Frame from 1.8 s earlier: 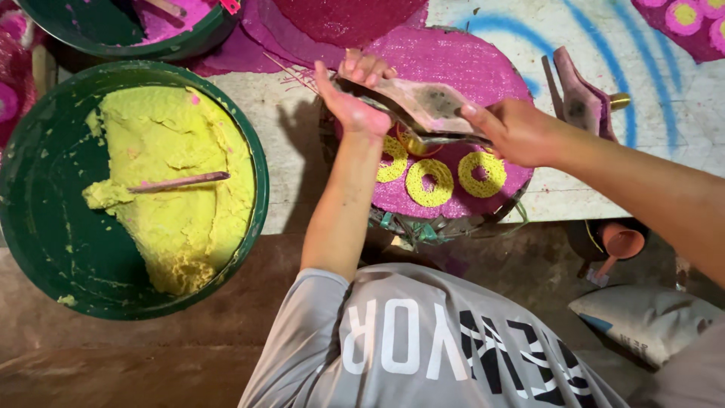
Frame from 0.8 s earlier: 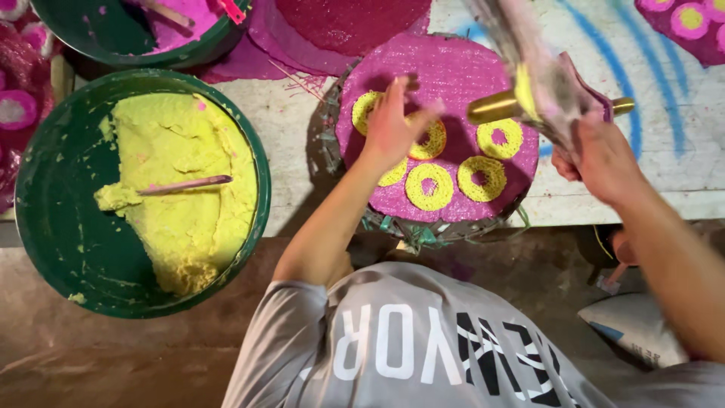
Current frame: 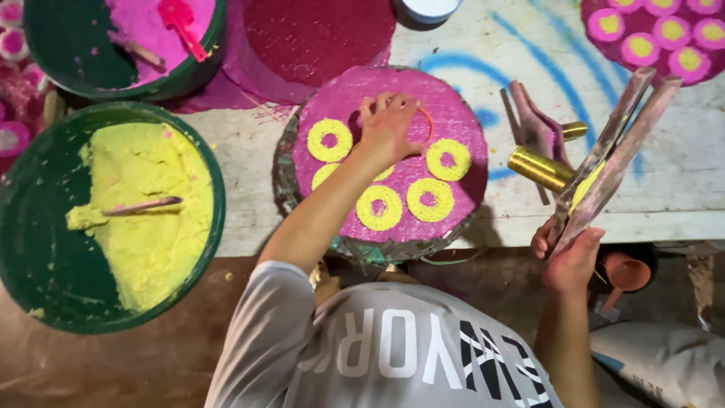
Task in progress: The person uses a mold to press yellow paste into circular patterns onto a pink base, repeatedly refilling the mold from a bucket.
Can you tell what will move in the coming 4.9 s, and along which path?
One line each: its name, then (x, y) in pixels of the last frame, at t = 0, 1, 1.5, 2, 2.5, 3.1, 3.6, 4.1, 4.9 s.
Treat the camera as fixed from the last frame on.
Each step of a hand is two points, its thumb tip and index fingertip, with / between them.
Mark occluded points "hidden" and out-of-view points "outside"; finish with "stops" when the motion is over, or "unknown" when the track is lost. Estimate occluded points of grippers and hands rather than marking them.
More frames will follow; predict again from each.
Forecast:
wooden press mold with brass tube: (587, 181) (238, 360) outside (69, 260) outside (11, 260) (6, 254) (35, 236) outside
wooden spatula with yellow paste: (141, 206) (141, 206) (141, 206) (141, 206) (181, 174) (163, 205) (94, 201) (67, 222) (101, 245)
thin red plastic ring: (415, 127) (383, 144) (362, 155) stops
left hand: (423, 151)/(418, 106) (241, 354)/(255, 324) outside/(89, 388) (94, 292)/(106, 271) (11, 309)/(8, 285) (56, 282)/(59, 266) (20, 244)/outside (63, 242)/(16, 219) (28, 222)/outside
right hand: (608, 236)/(551, 227) (273, 365)/(252, 294) outside/(134, 367) (73, 211)/(10, 188) (184, 180)/(180, 183) (157, 203)/(133, 189) (110, 202)/(100, 197) (98, 223)/(78, 212) (133, 243)/(103, 227)

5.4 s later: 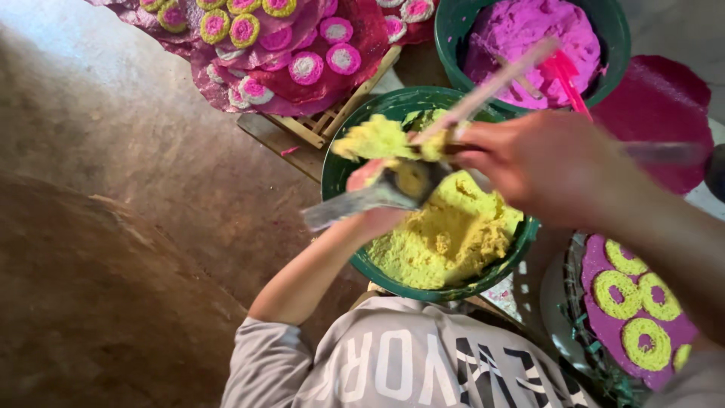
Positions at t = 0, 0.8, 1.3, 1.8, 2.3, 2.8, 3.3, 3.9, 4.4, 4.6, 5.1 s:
wooden press mold with brass tube: (402, 179) (396, 179) (395, 171) (361, 139) (380, 124) (332, 75) (599, 294) (695, 346) outside outside outside
wooden spatula with yellow paste: (447, 147) (555, 184) (553, 179) (410, 129) (428, 159) (413, 171) (448, 191) stops
round woven tray with pink mat: (646, 306) (646, 306) (646, 306) (646, 306) (646, 306) (646, 306) (646, 306) (646, 306) (590, 277) (598, 281) (618, 287)
left hand: (424, 188)/(420, 142) (413, 188)/(415, 141) (402, 182)/(402, 121) (370, 135)/(356, 102) (391, 135)/(350, 69) (351, 120)/(349, 101) (568, 263)/(581, 262) (691, 389)/outside (557, 191)/(556, 189) (522, 226)/(509, 213) (543, 245)/(525, 209)
right hand: (470, 164)/(462, 154) (461, 197)/(461, 188) (454, 188)/(456, 183) (450, 172)/(425, 135) (437, 175)/(433, 176) (435, 195)/(455, 135) outside outside/(718, 363) outside outside outside

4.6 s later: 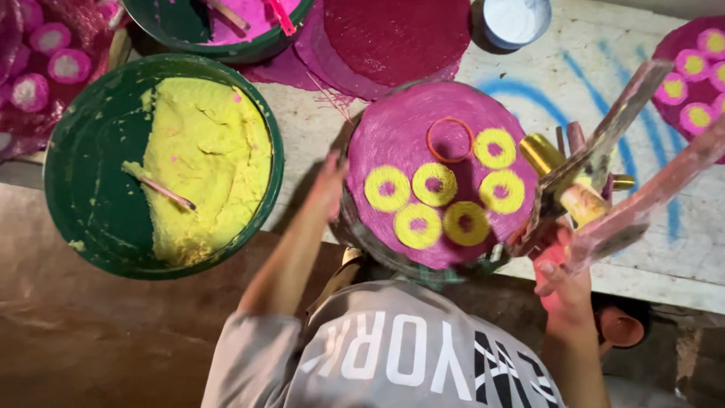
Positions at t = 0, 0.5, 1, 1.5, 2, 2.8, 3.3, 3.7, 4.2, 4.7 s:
wooden press mold with brass tube: (583, 198) (567, 180) (584, 204) (569, 215) (585, 202) (533, 164) (470, 154) (441, 139) (450, 133) (442, 145)
thin red plastic ring: (450, 139) (450, 139) (450, 139) (450, 139) (450, 139) (416, 157) (410, 160) stops
round woven tray with pink mat: (436, 178) (425, 183) (439, 181) (443, 165) (442, 156) (444, 162) stops
left hand: (347, 164)/(340, 154) (348, 179)/(321, 152) (347, 180)/(353, 168) (365, 212)/(378, 210) (365, 205)/(345, 177) (427, 177)/(392, 116) (379, 102)/(397, 69) (335, 83)/(358, 69) (365, 73)/(379, 68) (366, 79)/(383, 79)
right hand: (541, 266)/(553, 220) (522, 252)/(520, 212) (536, 267)/(554, 227) (523, 259)/(528, 239) (536, 245)/(545, 226) (513, 226)/(510, 202) (537, 169)/(512, 197) (480, 149)/(482, 183) (484, 142)/(498, 176) (480, 156)/(492, 201)

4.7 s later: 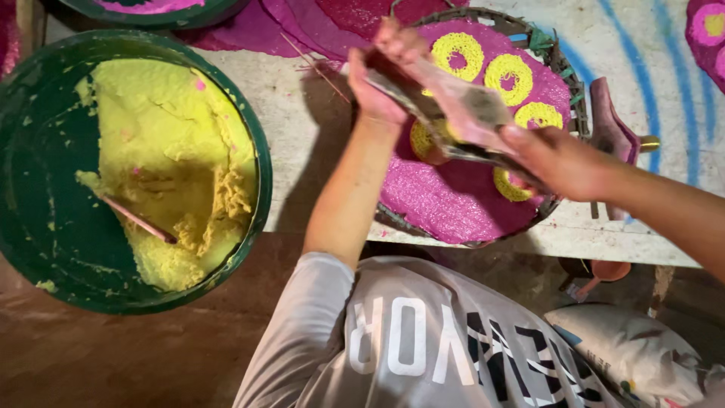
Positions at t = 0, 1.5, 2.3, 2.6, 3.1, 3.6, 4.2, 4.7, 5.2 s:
wooden press mold with brass tube: (462, 119) (627, 138) (387, 108) (377, 115) (370, 97) (454, 62) (586, 125) (653, 189) (519, 312)
thin red plastic ring: (431, 141) (385, 142) (361, 146) (361, 146) (361, 146) (361, 146) (375, 135) (447, 178) (475, 182)
left hand: (367, 46)/(387, 45) (389, 176)/(379, 86) (236, 59)/(275, 65) (243, 83)/(272, 85) (240, 56)/(263, 64) (318, 70)/(346, 47) (393, 162)/(352, 95) (451, 208)/(446, 132) (470, 276)/(494, 253)
right hand: (508, 129)/(518, 175) (703, 201)/(590, 197) (434, 103)/(468, 150) (416, 116)/(447, 147) (404, 107)/(423, 118) (505, 82)/(522, 116) (641, 177)/(554, 185) (674, 266)/(592, 230) (594, 341)/(634, 280)

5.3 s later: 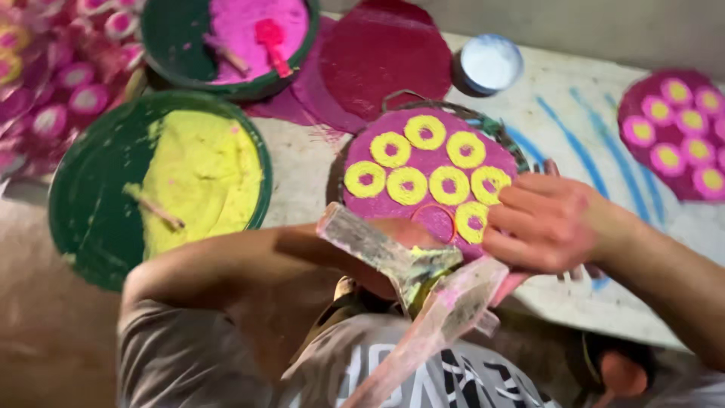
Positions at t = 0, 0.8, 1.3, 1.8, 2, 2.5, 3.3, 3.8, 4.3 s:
wooden press mold with brass tube: (431, 289) (111, 231) (21, 225) (60, 244) (60, 243) (90, 207) (142, 193) (132, 192) (73, 162)
wooden spatula with yellow paste: (159, 210) (173, 173) (182, 151) (193, 226) (206, 255) (188, 170) (205, 164) (213, 175) (134, 191)
left hand: (380, 293)/(405, 274) (64, 251)/(121, 227) (60, 223)/(15, 217) (60, 233)/(37, 213) (50, 234)/(31, 212) (120, 206)/(59, 164) (161, 208)/(128, 157) (155, 203)/(106, 151) (107, 174)/(50, 140)
right hand: (487, 297)/(493, 242) (200, 111)/(164, 122) (152, 186)/(133, 177) (222, 227)/(186, 218) (250, 259)/(204, 245) (202, 162)/(195, 153) (147, 200)/(136, 188) (145, 201)/(136, 186) (153, 203)/(121, 174)

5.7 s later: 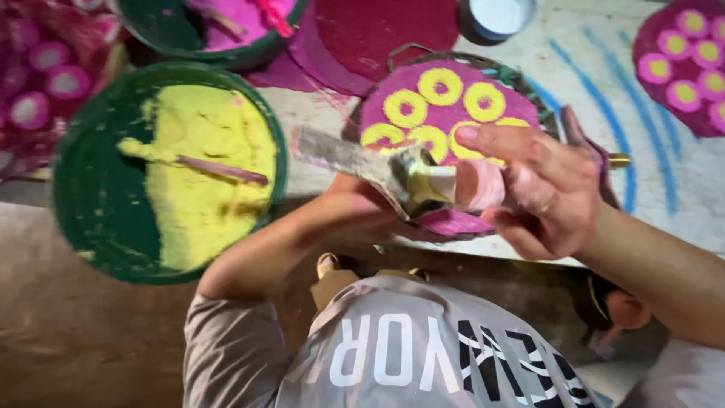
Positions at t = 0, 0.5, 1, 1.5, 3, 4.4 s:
wooden press mold with brass tube: (431, 181) (528, 146) (545, 155) (495, 145) (637, 145) (418, 151)
thin red plastic ring: (462, 174) (462, 174) (462, 174) (462, 174) (476, 179) (416, 177)
left hand: (406, 201)/(420, 170) (495, 119)/(523, 122) (430, 106)/(460, 76) (381, 107)/(403, 91) (471, 207)/(487, 136) (300, 130)/(329, 131)
right hand: (501, 197)/(531, 149) (596, 184)/(560, 129) (609, 157)/(592, 195) (545, 148)/(551, 180) outside/(639, 198) (460, 146)/(501, 177)

